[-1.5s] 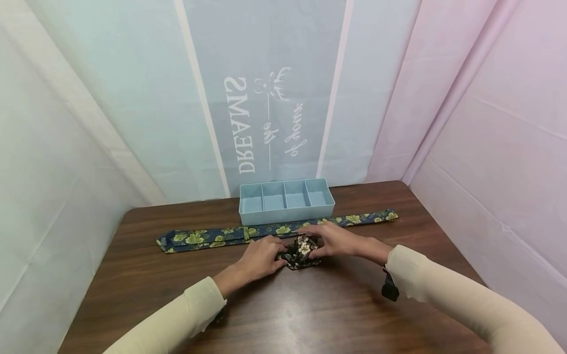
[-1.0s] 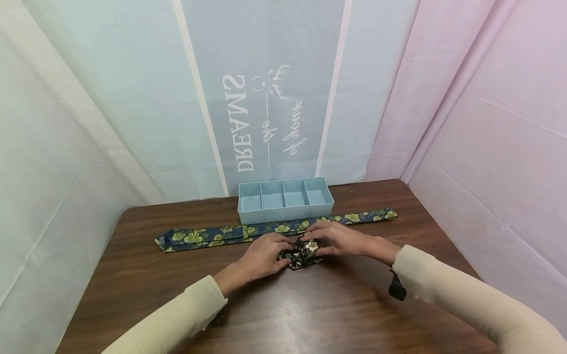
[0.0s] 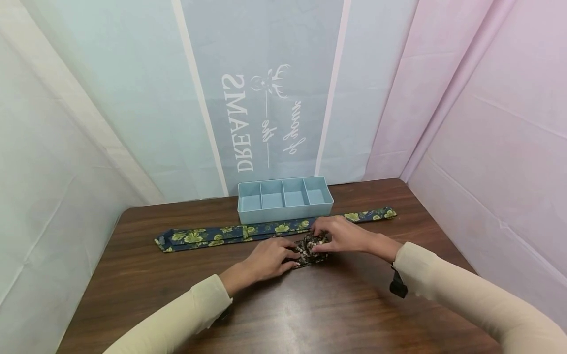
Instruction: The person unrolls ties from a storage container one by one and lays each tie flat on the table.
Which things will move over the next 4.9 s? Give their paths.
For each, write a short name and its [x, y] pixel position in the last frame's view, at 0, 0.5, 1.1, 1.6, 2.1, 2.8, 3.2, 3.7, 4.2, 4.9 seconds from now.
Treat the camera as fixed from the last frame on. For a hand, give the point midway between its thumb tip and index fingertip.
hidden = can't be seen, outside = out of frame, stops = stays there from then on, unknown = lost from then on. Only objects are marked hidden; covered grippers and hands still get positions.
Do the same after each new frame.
brown floral tie: [308, 251] [306, 252] [297, 252] [296, 253] [304, 252] [308, 251] [309, 251] [309, 251] [306, 252] [304, 253]
left hand: [303, 262] [297, 263] [284, 265] [281, 262] [301, 256] [306, 258] [305, 259] [302, 260] [295, 261] [287, 263]
right hand: [318, 246] [318, 245] [321, 247] [319, 245] [319, 247] [319, 246] [323, 244] [325, 246] [330, 245] [335, 245]

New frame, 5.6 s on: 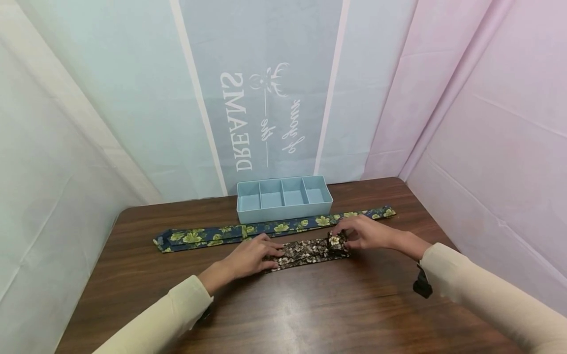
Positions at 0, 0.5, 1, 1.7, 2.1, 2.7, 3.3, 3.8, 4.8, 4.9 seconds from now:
brown floral tie: [303, 253] [307, 252] [315, 251] [314, 251] [312, 251] [309, 251] [305, 251] [301, 251] stops
left hand: [285, 262] [305, 254] [314, 258] [311, 260] [309, 261] [305, 261] [300, 261] [295, 261] [290, 262] [290, 261]
right hand: [343, 241] [338, 242] [338, 242] [346, 243] [350, 245] [352, 241] [356, 241] [357, 239] [365, 238] [366, 237]

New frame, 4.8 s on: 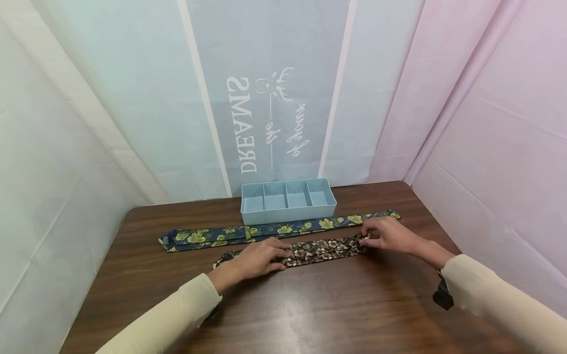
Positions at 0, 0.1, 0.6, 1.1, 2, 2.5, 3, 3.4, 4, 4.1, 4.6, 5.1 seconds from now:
brown floral tie: [301, 254] [301, 254] [301, 253] [306, 253] [319, 251] [313, 250] [308, 252] [304, 253] [301, 253] stops
left hand: [293, 264] [293, 264] [293, 263] [305, 255] [317, 262] [310, 263] [304, 263] [301, 263] [297, 264] [296, 264] [293, 264] [290, 265]
right hand: [368, 242] [369, 241] [376, 237] [377, 238] [376, 240] [377, 241] [383, 239] [382, 237] [384, 239] [384, 239] [390, 235] [390, 238]

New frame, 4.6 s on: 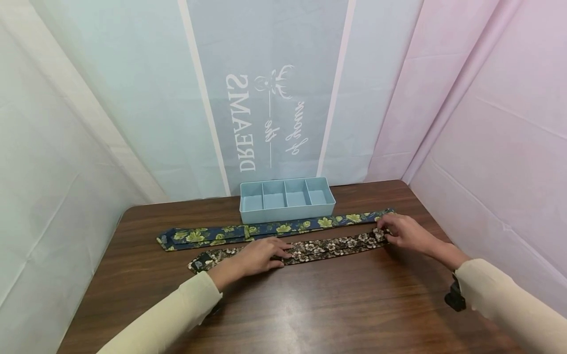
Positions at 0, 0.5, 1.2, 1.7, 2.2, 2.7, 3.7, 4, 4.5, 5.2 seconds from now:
brown floral tie: [298, 252] [296, 252] [300, 251] [315, 249] [312, 250] [306, 251] [297, 251] [297, 250] [296, 250] [307, 249]
left hand: [292, 263] [289, 263] [299, 257] [313, 260] [308, 260] [304, 260] [292, 260] [291, 260] [295, 260] [305, 260]

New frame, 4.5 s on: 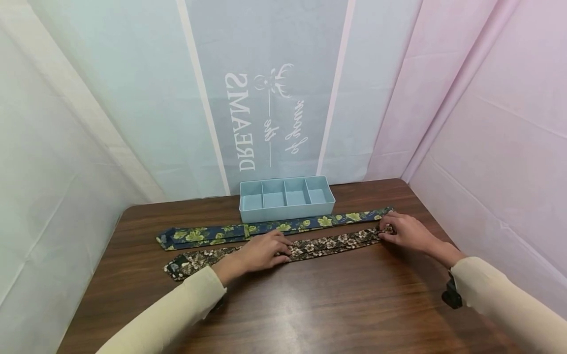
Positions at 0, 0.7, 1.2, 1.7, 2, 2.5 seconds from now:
right hand: [387, 236] [388, 232] [387, 235] [394, 231] stops

